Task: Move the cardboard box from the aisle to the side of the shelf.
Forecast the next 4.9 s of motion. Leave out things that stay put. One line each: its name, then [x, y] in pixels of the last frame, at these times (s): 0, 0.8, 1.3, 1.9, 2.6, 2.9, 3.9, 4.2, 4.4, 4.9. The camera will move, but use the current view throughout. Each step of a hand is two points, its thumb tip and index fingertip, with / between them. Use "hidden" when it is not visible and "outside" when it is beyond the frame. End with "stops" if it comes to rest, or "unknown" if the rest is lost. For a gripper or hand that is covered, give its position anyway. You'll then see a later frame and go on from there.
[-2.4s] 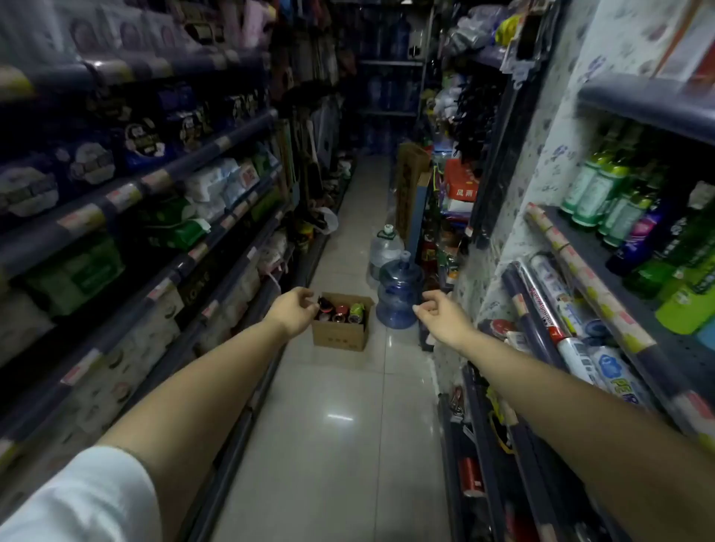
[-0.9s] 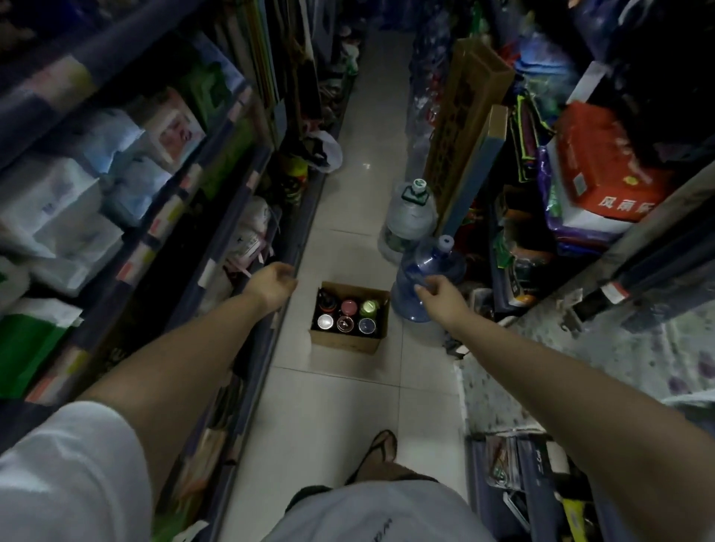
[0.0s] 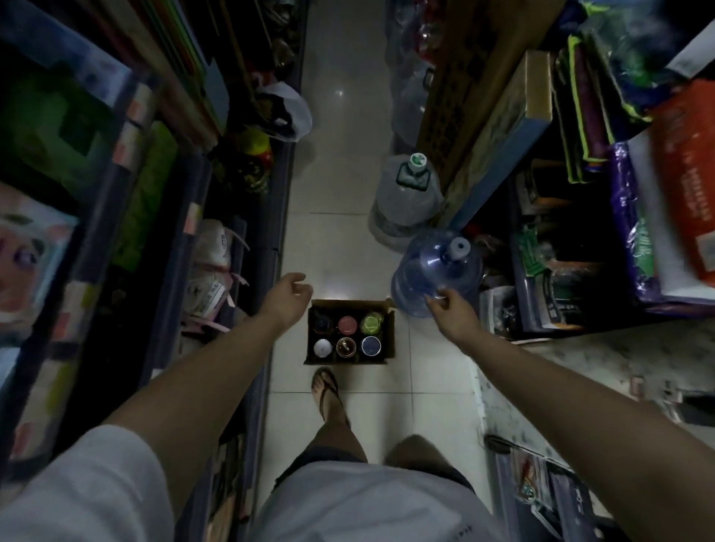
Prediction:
cardboard box: [350, 332] [350, 332] [353, 339] [348, 337] [369, 315] [417, 309] outside outside outside outside
green thermos: [371, 324] [371, 324] [371, 324] [371, 323] [412, 298] [488, 312] outside outside hidden hidden
black thermos: [371, 346] [371, 346] [371, 346] [370, 345] [395, 327] [448, 341] outside outside outside outside
gold thermos: [346, 348] [346, 348] [346, 348] [345, 344] [363, 315] [411, 313] outside outside outside outside
red thermos: [347, 325] [347, 325] [347, 325] [347, 323] [378, 288] [441, 282] outside outside hidden hidden
clear glass cup with silver lid: [323, 349] [323, 349] [323, 349] [324, 345] [334, 310] [373, 290] outside outside outside outside
clear bottle with black and orange lid: [322, 323] [322, 323] [322, 323] [324, 321] [344, 278] [398, 252] outside outside outside hidden
left hand: [310, 289]/[303, 280] [309, 324]/[303, 310] [315, 336]/[305, 320] [304, 337]/[294, 316] [309, 295]/[309, 261] [342, 256]/[358, 213] outside outside unknown
right hand: [429, 299]/[436, 293] [395, 321]/[403, 316] [388, 331]/[396, 317] [395, 331]/[402, 317] [448, 324]/[463, 307] [532, 377]/[567, 354] outside unknown

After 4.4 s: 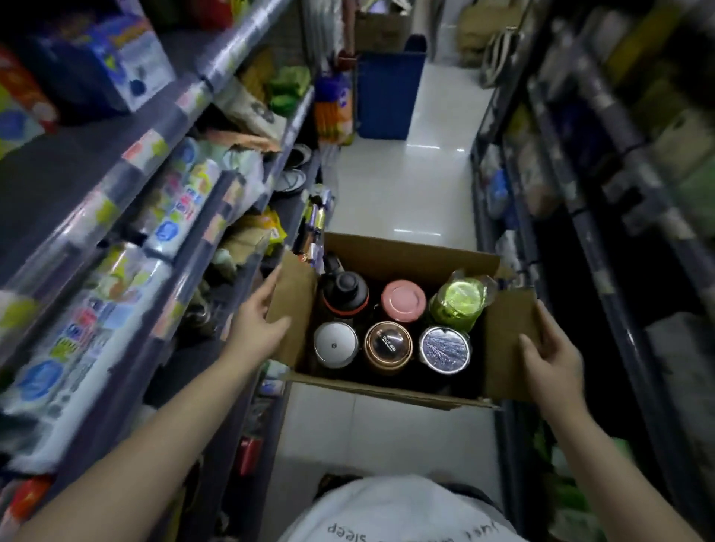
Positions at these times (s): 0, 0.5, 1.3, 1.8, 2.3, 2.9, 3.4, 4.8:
cardboard box: [399, 322] [437, 251] [423, 164] [403, 175] [393, 168] [351, 222] [347, 349] [370, 478]
green thermos: [460, 302] [482, 243] [457, 160] [429, 173] [413, 159] [338, 206] [302, 328] [333, 484]
black thermos: [445, 350] [470, 287] [448, 192] [424, 193] [418, 182] [367, 218] [341, 319] [349, 453]
gold thermos: [388, 345] [421, 276] [414, 187] [395, 191] [392, 186] [371, 235] [371, 345] [374, 461]
red thermos: [403, 301] [436, 239] [423, 160] [402, 174] [389, 166] [342, 225] [333, 358] [365, 492]
clear glass cup with silver lid: [335, 344] [382, 263] [386, 177] [374, 181] [370, 181] [367, 241] [391, 368] [399, 468]
clear bottle with black and orange lid: [344, 294] [391, 225] [391, 153] [377, 169] [362, 167] [332, 243] [350, 402] [397, 501]
left hand: [287, 319]/[281, 265] [350, 238]/[348, 198] [356, 173]/[355, 138] [351, 187]/[351, 156] [340, 202]/[326, 179] [341, 303]/[300, 298] [398, 436]/[365, 479] [429, 479]/[437, 517]
right hand: [520, 337]/[533, 296] [542, 272]/[559, 246] [495, 179]/[505, 158] [461, 193]/[469, 176] [447, 164]/[447, 140] [366, 179]/[345, 167] [305, 280]/[274, 281] [311, 451]/[297, 475]

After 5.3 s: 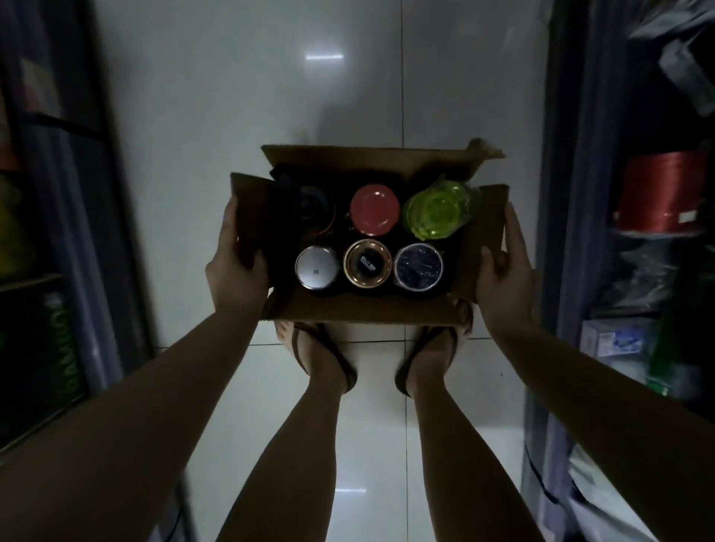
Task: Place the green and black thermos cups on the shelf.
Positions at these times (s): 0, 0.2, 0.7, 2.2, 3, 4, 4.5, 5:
green thermos: [438, 210] [425, 228] [435, 217] [661, 46] hidden hidden hidden hidden
black thermos: [418, 267] [417, 283] [417, 274] hidden hidden hidden hidden hidden
gold thermos: [368, 264] [355, 281] [361, 278] stops
red thermos: [374, 209] [363, 228] stops
clear glass cup with silver lid: [316, 267] [299, 282] stops
left hand: [254, 252]/[229, 195] [256, 266]/[224, 208] [386, 255]/[374, 197] [690, 188]/outside unknown
right hand: [486, 249]/[509, 205] [487, 259]/[515, 216] [438, 264]/[473, 211] outside unknown

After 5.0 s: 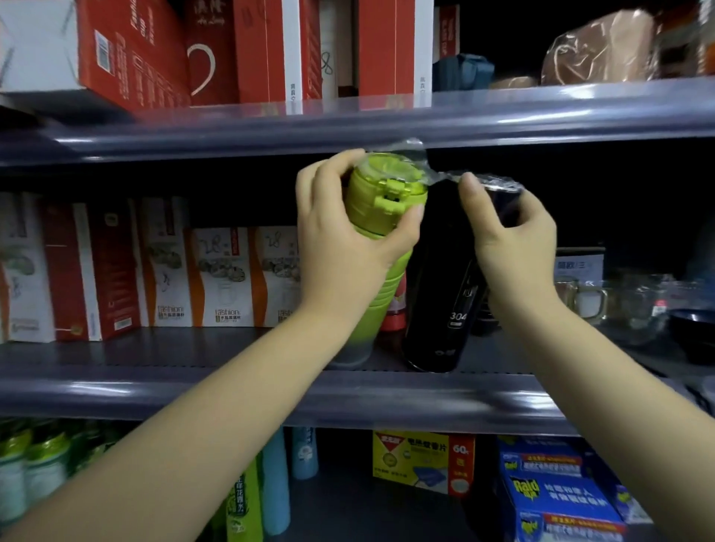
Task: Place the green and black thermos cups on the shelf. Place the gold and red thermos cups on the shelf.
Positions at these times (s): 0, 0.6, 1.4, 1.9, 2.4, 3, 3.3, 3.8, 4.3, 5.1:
green thermos: [374, 263] [333, 273] [332, 263] stops
black thermos: [452, 277] [432, 279] stops
left hand: [413, 209]/[364, 164] [349, 181]/[309, 178] [246, 320]/[226, 278] outside unknown
right hand: [465, 177]/[480, 207] [419, 185]/[427, 203] [362, 251]/[374, 224] outside unknown

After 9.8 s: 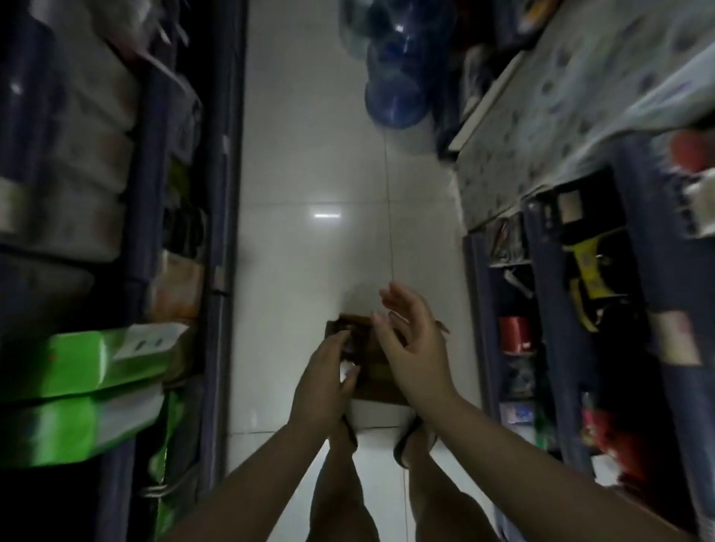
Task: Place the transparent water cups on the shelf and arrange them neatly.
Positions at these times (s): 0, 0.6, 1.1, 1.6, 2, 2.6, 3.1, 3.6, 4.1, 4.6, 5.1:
clear glass cup with silver lid: [349, 371] [349, 371] [348, 373] [351, 368] [428, 339] hidden hidden hidden hidden hidden hidden
clear bottle with black and orange lid: [351, 339] [351, 339] [349, 339] [378, 335] [573, 302] hidden hidden hidden hidden hidden hidden
left hand: [359, 365]/[355, 335] [350, 379]/[342, 363] [356, 382]/[337, 360] [363, 385]/[346, 354] [458, 383]/[439, 305] unknown
right hand: [372, 318]/[385, 282] [347, 345]/[355, 327] [343, 353]/[350, 326] [374, 352]/[384, 321] [584, 335]/[628, 245] unknown

